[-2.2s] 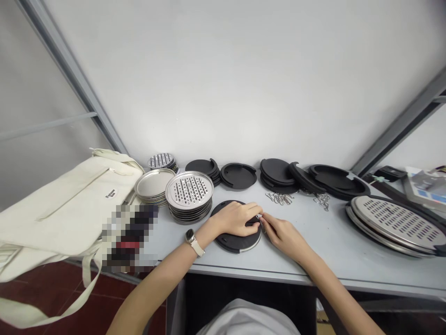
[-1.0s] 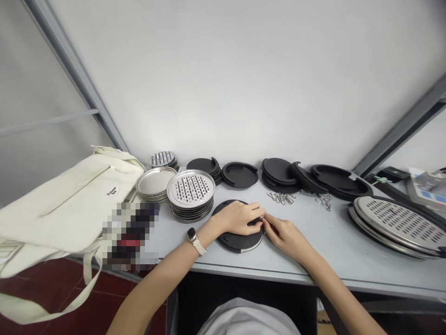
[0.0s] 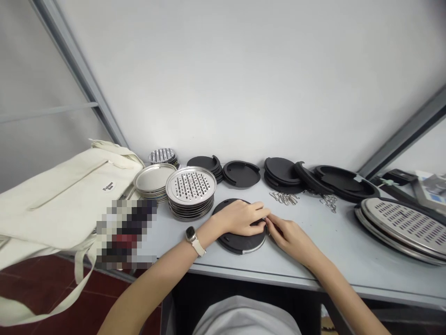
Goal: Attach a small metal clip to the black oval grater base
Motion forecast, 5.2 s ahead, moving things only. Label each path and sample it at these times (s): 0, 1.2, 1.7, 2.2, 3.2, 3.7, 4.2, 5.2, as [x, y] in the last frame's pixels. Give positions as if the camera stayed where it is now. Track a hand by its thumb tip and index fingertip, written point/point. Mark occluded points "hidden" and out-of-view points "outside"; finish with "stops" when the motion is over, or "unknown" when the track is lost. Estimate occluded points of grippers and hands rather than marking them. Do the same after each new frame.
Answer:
right hand: [268, 222]/[265, 229] [268, 222]/[265, 228] [267, 222]/[267, 230] [268, 222]/[269, 230] [268, 222]/[271, 231] stops

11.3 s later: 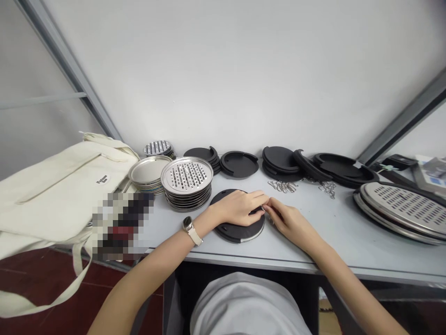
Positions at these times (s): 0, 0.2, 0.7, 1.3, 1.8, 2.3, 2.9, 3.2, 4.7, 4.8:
right hand: [266, 208]/[265, 214] [266, 208]/[265, 213] [266, 209]/[264, 214] [266, 213]/[266, 218] [265, 216]/[268, 219] [266, 211]/[269, 216] [264, 208]/[258, 207] [265, 208]/[263, 215] [265, 211]/[264, 220] [266, 211]/[265, 222]

